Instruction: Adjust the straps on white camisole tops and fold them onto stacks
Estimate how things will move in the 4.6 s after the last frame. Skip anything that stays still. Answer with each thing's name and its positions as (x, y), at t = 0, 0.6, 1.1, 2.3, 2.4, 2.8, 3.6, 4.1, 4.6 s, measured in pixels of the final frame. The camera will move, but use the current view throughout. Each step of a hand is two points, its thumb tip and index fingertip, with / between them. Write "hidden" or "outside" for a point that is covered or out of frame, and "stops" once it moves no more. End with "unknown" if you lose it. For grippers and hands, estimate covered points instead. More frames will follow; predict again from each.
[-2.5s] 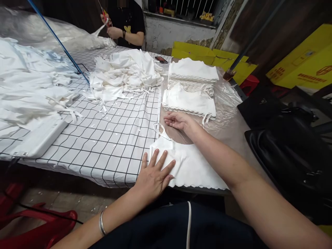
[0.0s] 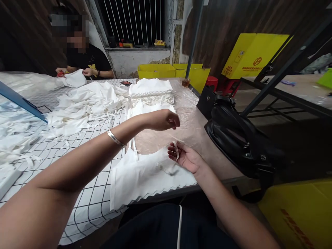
left hand: (174, 130)/(181, 132) (167, 142)/(174, 143) (180, 143)/(185, 146) (167, 161)/(166, 159) (167, 161)/(167, 160) (170, 160)/(168, 164) (167, 160)/(166, 158) (181, 206)/(182, 178) (120, 187)/(112, 191)
right hand: (175, 141)/(171, 144) (184, 175)/(183, 180) (184, 163)/(184, 166) (169, 150)/(173, 145) (169, 150)/(172, 145) (171, 157)/(171, 153) (165, 157)/(167, 153) (164, 128)/(166, 126) (187, 159)/(198, 160)

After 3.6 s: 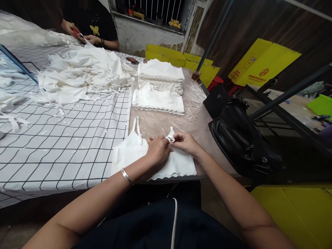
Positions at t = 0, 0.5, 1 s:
left hand: (169, 148)/(168, 147) (178, 192)/(181, 167) (121, 167)/(111, 170)
right hand: (170, 145)/(172, 142) (171, 117)/(174, 115) (190, 151)/(200, 153)

